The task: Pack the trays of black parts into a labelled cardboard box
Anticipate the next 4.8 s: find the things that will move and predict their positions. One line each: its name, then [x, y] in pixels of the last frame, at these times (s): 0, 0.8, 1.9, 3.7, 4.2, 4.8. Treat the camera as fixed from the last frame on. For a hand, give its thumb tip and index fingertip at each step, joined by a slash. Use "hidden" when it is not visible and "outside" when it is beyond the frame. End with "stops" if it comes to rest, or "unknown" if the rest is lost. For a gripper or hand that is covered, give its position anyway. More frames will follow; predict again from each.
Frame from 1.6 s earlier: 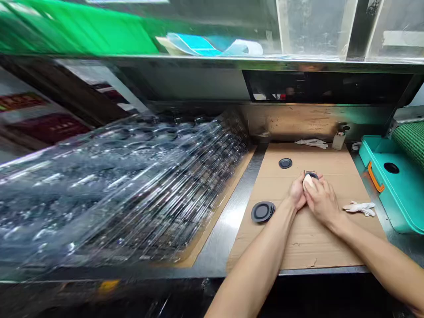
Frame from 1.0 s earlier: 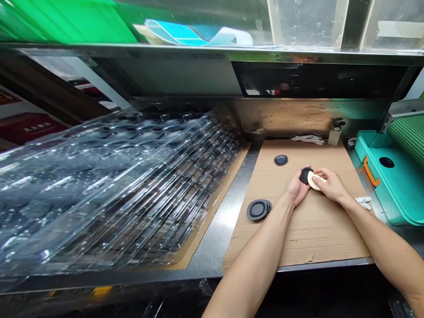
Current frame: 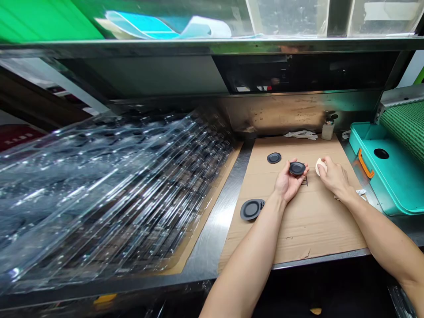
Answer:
round black plastic cap: [297, 168] [295, 171] [306, 178] hidden [308, 180] [238, 232]
cream half-round sponge: [320, 166] [320, 167] [320, 164] [307, 167] [323, 163] [326, 166]
small crumpled white cloth: [360, 193] [360, 193] hidden [324, 196] stops
left hand: [288, 161]/[298, 159] [282, 161]/[304, 165] [295, 159]/[314, 171] unknown
right hand: [320, 166]/[322, 162] [320, 165]/[321, 161] [320, 174]/[322, 179] [309, 172]/[307, 165] [321, 168]/[319, 166] [325, 171]/[324, 169]

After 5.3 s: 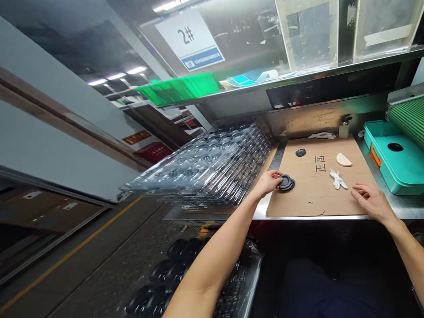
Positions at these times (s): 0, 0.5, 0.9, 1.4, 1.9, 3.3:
small stack of black caps: [287, 185] [292, 183] [297, 200] [304, 220] [311, 241] [310, 245]
orange air blow gun: hidden outside outside [412, 254] [376, 285] [331, 284]
left hand: [286, 179]/[284, 176] [293, 194]/[297, 178] [321, 256]/[332, 242] unknown
right hand: [353, 191]/[352, 188] [366, 197]/[361, 196] outside unknown

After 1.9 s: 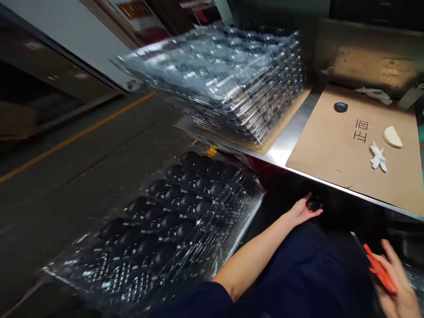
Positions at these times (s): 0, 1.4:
orange air blow gun: [380, 271] [330, 248]
right hand: [377, 274]/[374, 256] [329, 252]/[333, 257]

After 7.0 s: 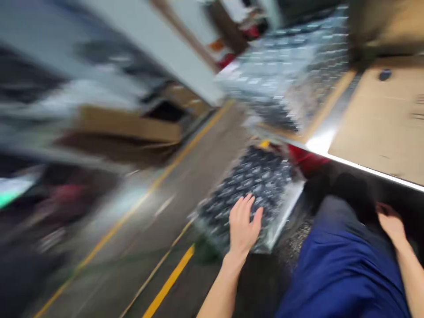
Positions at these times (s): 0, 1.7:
left hand: [262, 212]/[257, 199] [362, 243]/[362, 235]

